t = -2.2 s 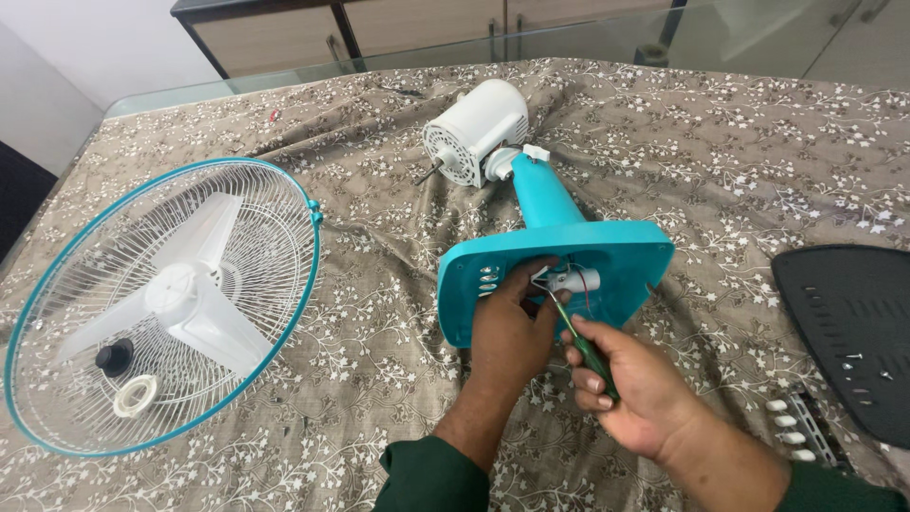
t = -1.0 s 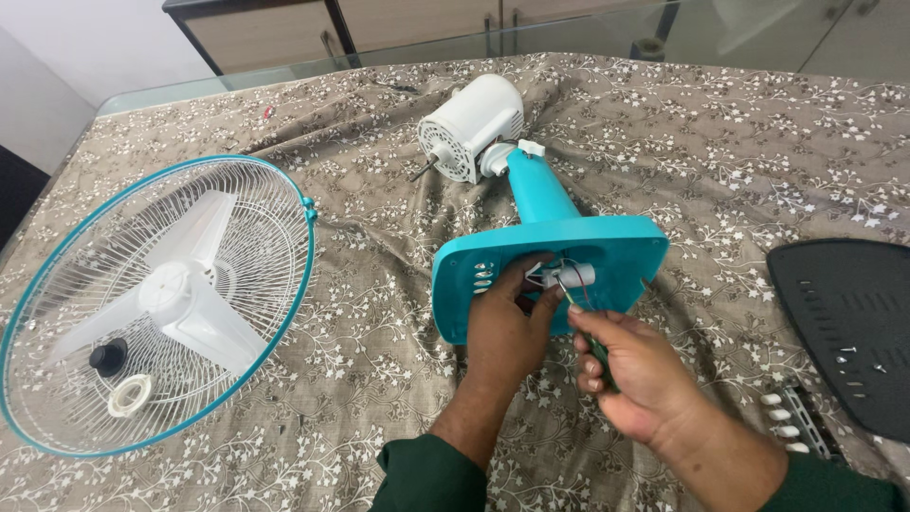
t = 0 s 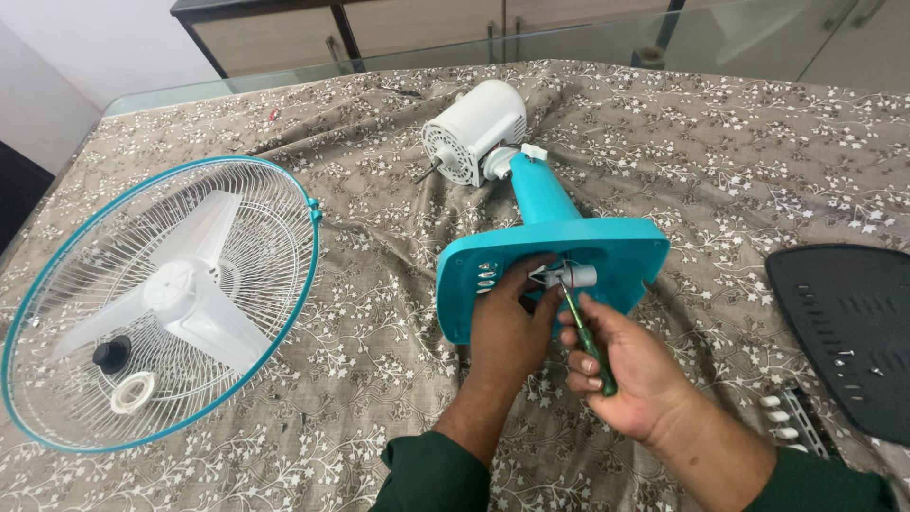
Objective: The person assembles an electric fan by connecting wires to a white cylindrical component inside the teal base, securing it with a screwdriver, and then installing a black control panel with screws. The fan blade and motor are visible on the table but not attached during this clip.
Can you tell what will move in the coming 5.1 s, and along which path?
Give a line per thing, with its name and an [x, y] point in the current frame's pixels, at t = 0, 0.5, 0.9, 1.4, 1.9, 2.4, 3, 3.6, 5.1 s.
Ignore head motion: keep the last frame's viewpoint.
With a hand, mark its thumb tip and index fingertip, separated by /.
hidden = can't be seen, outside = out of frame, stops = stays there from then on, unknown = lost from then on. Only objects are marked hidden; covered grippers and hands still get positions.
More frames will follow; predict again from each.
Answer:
green-handled screwdriver: [586, 338] [583, 342] [614, 353] [638, 392] [617, 337] [598, 317] [584, 301] [593, 330] [700, 305]
teal fan base with white motor: [552, 242] [554, 241] [555, 239] [551, 236] [551, 236] [557, 242] [557, 239] [561, 240] [554, 219]
left hand: [561, 291]/[551, 259] [560, 291]/[552, 258] [558, 303]/[531, 256] [573, 390]/[563, 377] [530, 299]/[477, 248] [556, 290]/[517, 232] [556, 286]/[516, 234] [555, 286]/[517, 234] [444, 468]/[410, 405]
right hand: [584, 304]/[569, 320] [577, 305]/[558, 316] [604, 322]/[583, 336] [628, 392]/[618, 343] [605, 339]/[603, 315] [596, 335]/[589, 308] [591, 330]/[594, 315] [599, 315]/[590, 318] [684, 352]/[689, 310]

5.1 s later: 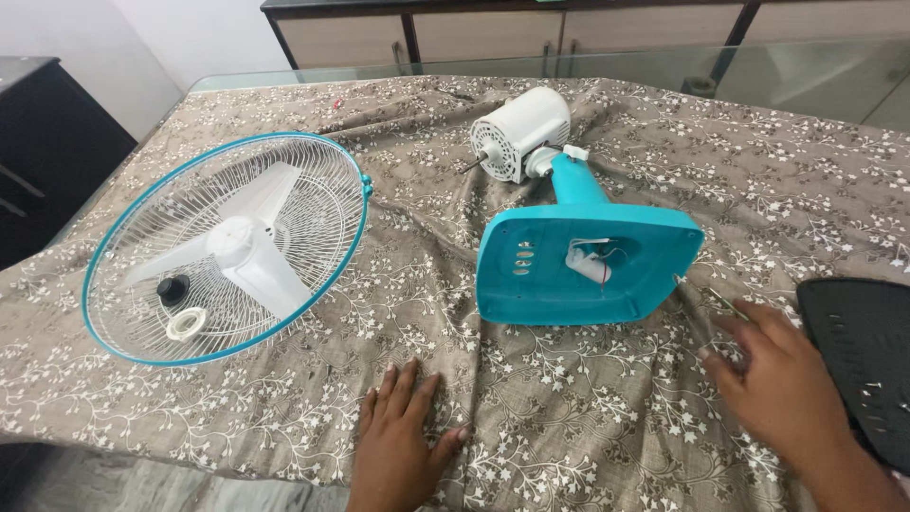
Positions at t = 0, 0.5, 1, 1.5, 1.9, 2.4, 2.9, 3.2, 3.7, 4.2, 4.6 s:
green-handled screwdriver: [731, 310] [768, 334] stops
left hand: [460, 430]/[436, 369] [362, 408]/[346, 389] [306, 370]/[297, 364] [283, 382]/[264, 353] [277, 360]/[276, 336] [274, 361]/[270, 360] [294, 372]/[291, 369] [309, 366]/[305, 365] [321, 368]/[312, 365] [499, 389]/[508, 389] [621, 390]/[644, 402]
right hand: [709, 360]/[720, 320] [592, 401]/[591, 361] [432, 425]/[427, 397] [313, 377]/[302, 354] [311, 376]/[319, 363] [309, 374]/[320, 362] [314, 373]/[323, 363] [328, 378]/[335, 365] [455, 408]/[459, 392] [605, 410]/[590, 412] [673, 432]/[672, 420]

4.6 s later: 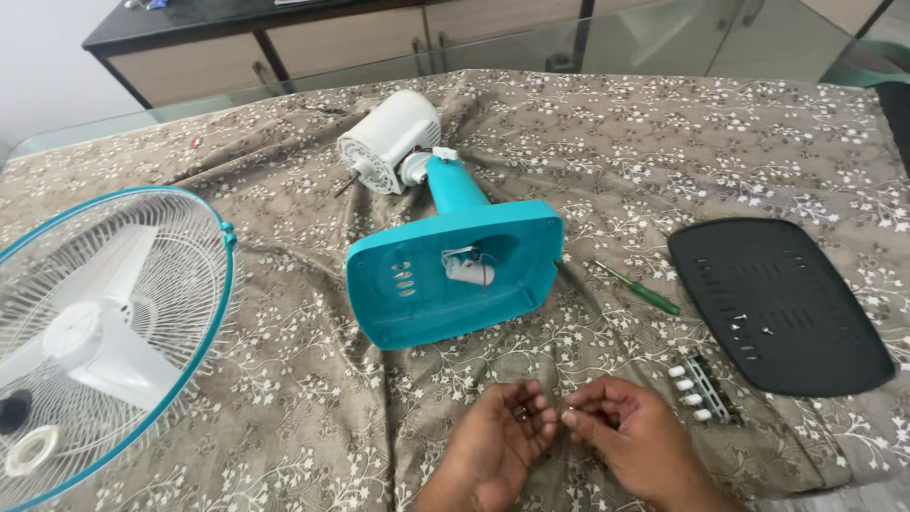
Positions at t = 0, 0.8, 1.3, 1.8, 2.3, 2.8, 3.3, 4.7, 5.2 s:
bunch of small silver screws: [525, 412] [577, 386] [577, 378] [577, 378] [590, 390] stops
left hand: [516, 385]/[538, 390] [514, 347]/[589, 346] [511, 341]/[586, 351] [510, 341]/[586, 346] [506, 339]/[600, 360] [504, 341]/[598, 360] [504, 338]/[597, 356] [495, 340]/[598, 353] [485, 340]/[592, 351]
right hand: [569, 412]/[567, 399] [749, 329]/[750, 286] [754, 338]/[756, 315] [765, 326]/[764, 313] [628, 390]/[623, 376] [633, 382]/[627, 365] [747, 341]/[753, 310] [616, 386]/[613, 369] [604, 400]/[600, 383]

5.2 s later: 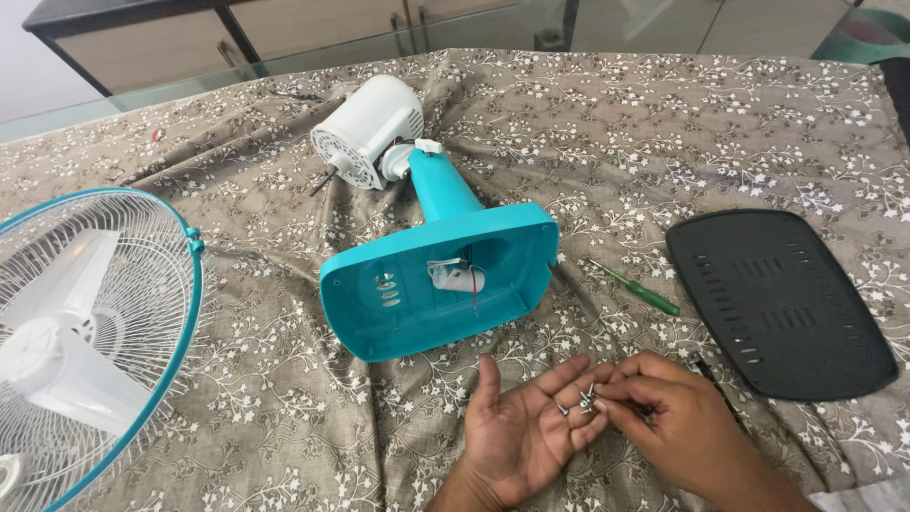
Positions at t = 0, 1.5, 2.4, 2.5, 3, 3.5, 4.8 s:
bunch of small silver screws: [584, 400] [577, 389] [570, 386] [570, 384] [566, 387] [538, 385] [180, 491]
left hand: [477, 352]/[591, 360] [473, 352]/[579, 347] [468, 350]/[575, 342] [466, 351]/[574, 345] [463, 357]/[570, 345] [439, 364]/[538, 339] outside/[169, 442]
right hand: [604, 412]/[600, 393] [610, 364]/[599, 362] [588, 414]/[591, 398] [585, 426]/[587, 395] [589, 425]/[598, 410] [632, 376]/[591, 373] [365, 356]/[294, 429]

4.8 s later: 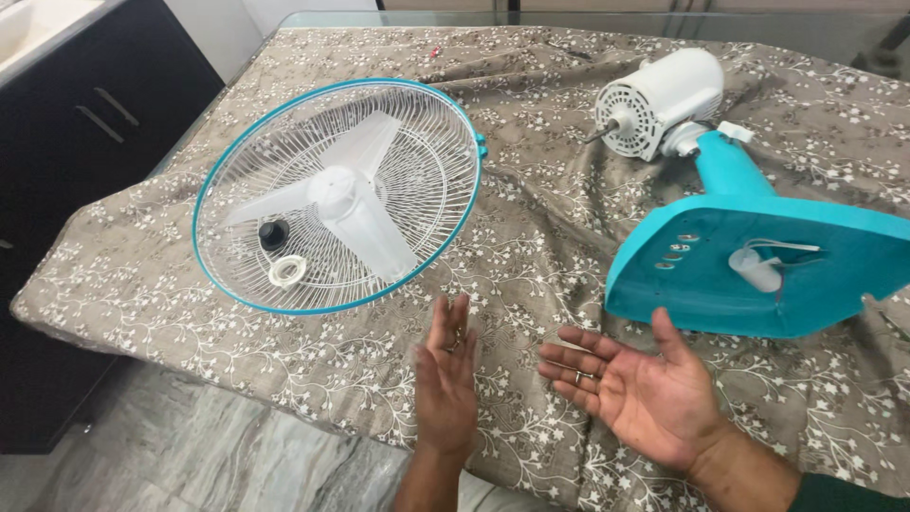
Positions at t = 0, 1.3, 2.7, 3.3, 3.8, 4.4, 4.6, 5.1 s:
teal fan base with white motor: [746, 216] [746, 216] [746, 216] [746, 216] [759, 229] stops
black switch panel with white buttons: outside outside [687, 401] [680, 341] [671, 280] [671, 262] [673, 259] [683, 261]
left hand: [414, 346]/[443, 298] [653, 388]/[634, 329] [692, 400]/[707, 374] [653, 322]/[673, 319] [679, 283]/[625, 200] [683, 260]/[663, 216] [681, 265]/[660, 215] [675, 282]/[656, 207]
right hand: [663, 303]/[560, 336] [739, 447]/[729, 439] [747, 431]/[742, 379] [699, 366]/[694, 350] [670, 303]/[681, 300] [662, 287]/[669, 287] [657, 290]/[678, 284] [686, 284]/[721, 246]

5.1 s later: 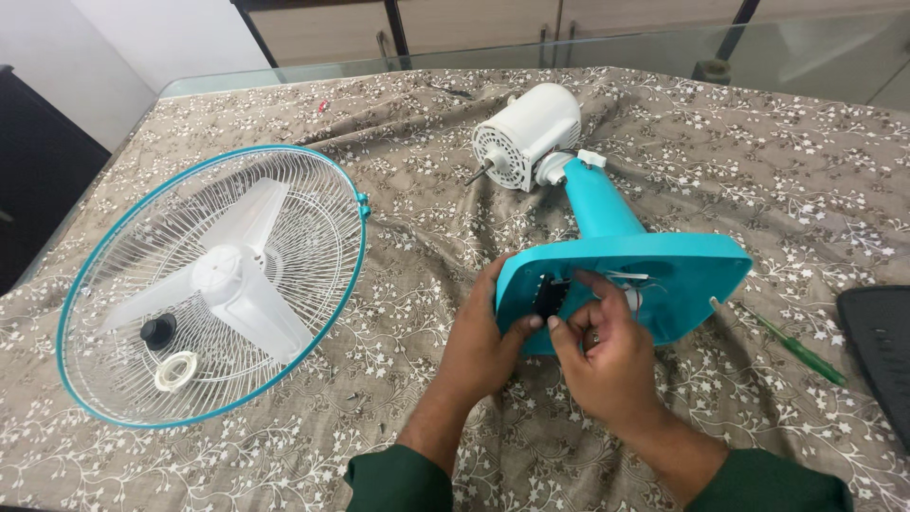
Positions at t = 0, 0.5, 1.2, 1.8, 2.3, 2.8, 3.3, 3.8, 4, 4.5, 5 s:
black switch panel with white buttons: [549, 296] [546, 299] [547, 301] [547, 301] [549, 295] [550, 298] [559, 291] [569, 293] [573, 290] [562, 291] [551, 291]
left hand: [542, 321]/[511, 252] [546, 326]/[510, 273] [532, 337]/[494, 259] [529, 316]/[494, 279] [557, 296]/[541, 287] [557, 305]/[544, 286] [558, 298]/[557, 266] [560, 300]/[563, 278] [557, 300]/[560, 277] [563, 287]/[547, 277] [563, 305]/[552, 282]
right hand: [553, 320]/[577, 277] [552, 297]/[566, 285] [563, 332]/[574, 299] [558, 361]/[567, 335] [557, 315]/[567, 274] [550, 313]/[565, 284] [558, 310]/[566, 280] [549, 308]/[568, 273] [550, 307]/[571, 278] [543, 311]/[559, 296] [551, 313]/[563, 297]

